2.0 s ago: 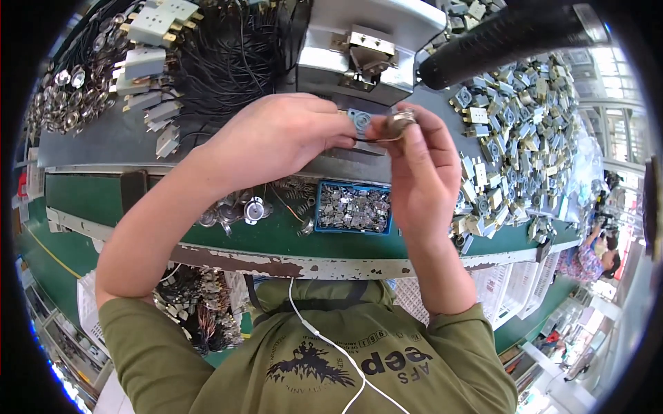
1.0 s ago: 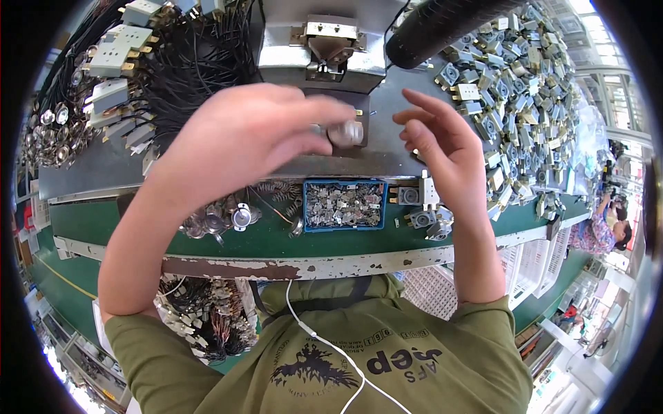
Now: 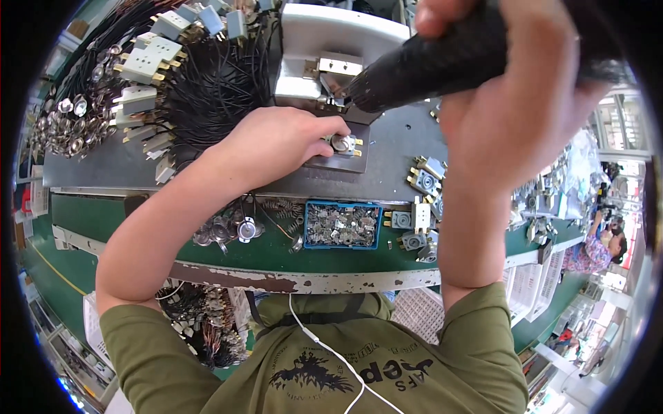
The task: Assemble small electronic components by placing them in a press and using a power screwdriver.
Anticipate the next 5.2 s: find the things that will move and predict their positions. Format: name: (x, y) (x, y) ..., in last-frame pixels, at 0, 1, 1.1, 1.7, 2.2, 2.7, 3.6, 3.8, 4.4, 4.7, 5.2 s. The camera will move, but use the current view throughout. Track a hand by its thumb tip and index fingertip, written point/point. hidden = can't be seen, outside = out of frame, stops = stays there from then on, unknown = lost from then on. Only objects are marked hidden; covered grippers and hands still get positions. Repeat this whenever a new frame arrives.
black power screwdriver: (477, 57) (471, 22) (470, 18) (472, 41) (484, 77) (474, 78) (438, 100) (463, 109) (489, 55) (472, 28) outside
left hand: (329, 151)/(337, 131) (330, 150)/(340, 135) (329, 150)/(340, 136) (332, 153)/(343, 135) (330, 151)/(339, 132) (330, 151)/(338, 133) (325, 147)/(338, 129) (323, 221)/(329, 214) (334, 232)/(343, 226) (335, 233)/(342, 228) (329, 227)/(339, 223)

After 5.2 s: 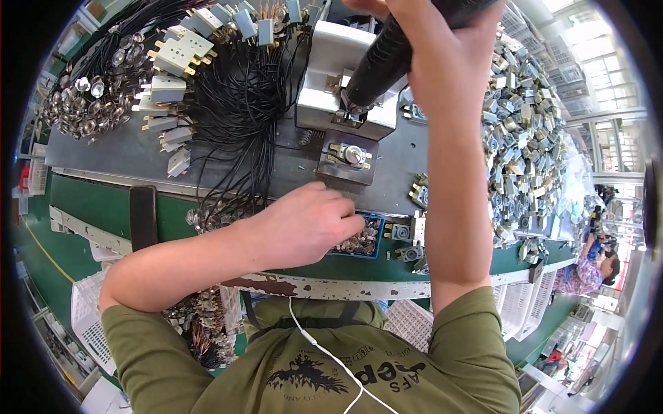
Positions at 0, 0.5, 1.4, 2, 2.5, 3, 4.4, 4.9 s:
black power screwdriver: (414, 26) (485, 97) (386, 93) (411, 79) (503, 92) (444, 88) stops
round metal capsule with black lead: (353, 155) (353, 155) (353, 154) (354, 154) (350, 176) hidden hidden hidden
grey switch housing with brass tabs: (352, 158) (352, 158) (352, 158) (352, 158) (354, 179) (212, 57) (224, 48) (224, 48)
grey switch housing with brass tabs: hidden hidden hidden hidden hidden hidden (469, 167) (365, 169)
left hand: (332, 234)/(343, 231) (333, 162)/(332, 156) (332, 159)/(332, 138) (336, 158)/(330, 139) (331, 188)/(348, 171) (216, 79)/(213, 28) (299, 146)/(306, 134) (274, 118)/(283, 100)
right hand: outside (398, 40)/(461, 19) (342, 42)/outside (319, 75)/(376, 21) (471, 49)/(518, 23) (501, 118)/(546, 96) (458, 171)/(467, 155) (378, 181)/(371, 169)

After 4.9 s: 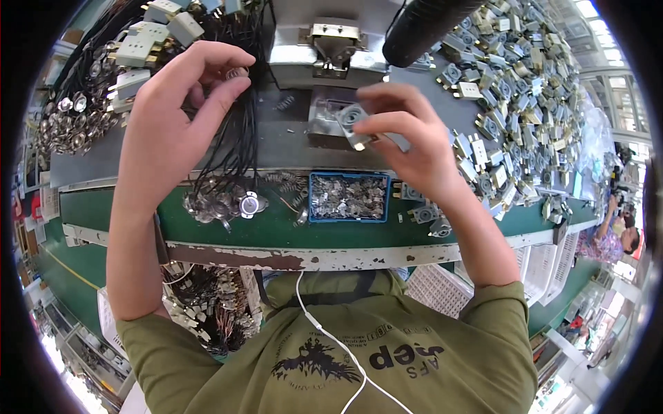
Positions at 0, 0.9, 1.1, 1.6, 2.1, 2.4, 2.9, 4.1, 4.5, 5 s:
grey switch housing with brass tabs: (354, 124) (340, 111) stops
round metal capsule with black lead: (249, 205) (249, 205) (249, 205) (223, 210) (196, 216) (182, 209) (192, 211) (323, 202) (394, 150) (370, 173)
small coil spring: (285, 101) (285, 101) (285, 101) (285, 101) (285, 101) (285, 101) (285, 101) (285, 101) (285, 88) hidden
left hand: (239, 86)/(245, 64) (215, 128)/(238, 112) (226, 186)/(235, 174) (208, 182)/(208, 175) (202, 170)/(200, 169) (191, 160)/(190, 163) (186, 159)/(199, 162) (260, 88)/(266, 71) (275, 96)/(279, 83) (332, 112)/(332, 103)
right hand: (373, 137)/(360, 123) (327, 150)/(312, 134) (267, 183)/(268, 172) (244, 166)/(260, 166) (226, 170)/(239, 176) (224, 151)/(226, 166) (220, 150)/(219, 165) (311, 188)/(294, 171) (369, 144)/(366, 128) (361, 175)/(350, 153)

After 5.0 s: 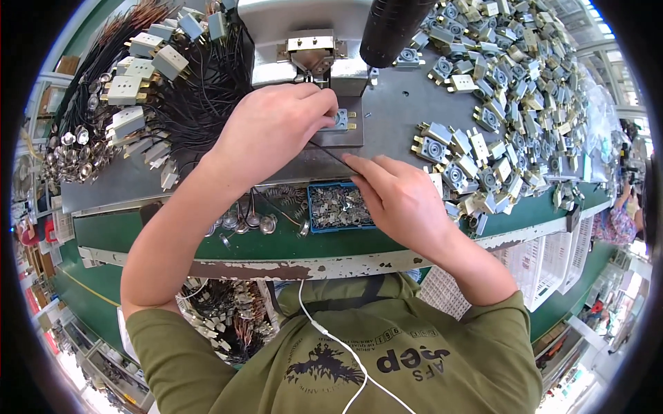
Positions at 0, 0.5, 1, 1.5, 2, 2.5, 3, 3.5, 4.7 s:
black power screwdriver: (394, 24) (394, 24) (394, 24) (394, 24) (394, 24) (394, 24) (394, 24) (394, 24) outside
round metal capsule with black lead: (371, 178) (390, 177) (377, 146) (364, 133) (349, 152) (344, 167) (338, 173) (332, 118) (340, 120)
left hand: (325, 122)/(324, 113) (321, 162)/(331, 143) (293, 153)/(299, 143) (306, 155)/(303, 143) (308, 163)/(298, 154) (319, 172)/(303, 159) (314, 183)/(335, 154) (322, 132)/(327, 109) (330, 130)/(325, 117)
right hand: (361, 182)/(348, 161) (374, 188)/(368, 168) (372, 161)/(365, 130) (371, 133)/(359, 103) (355, 145)/(334, 130) (346, 180)/(331, 148) (365, 152)/(354, 100) unknown

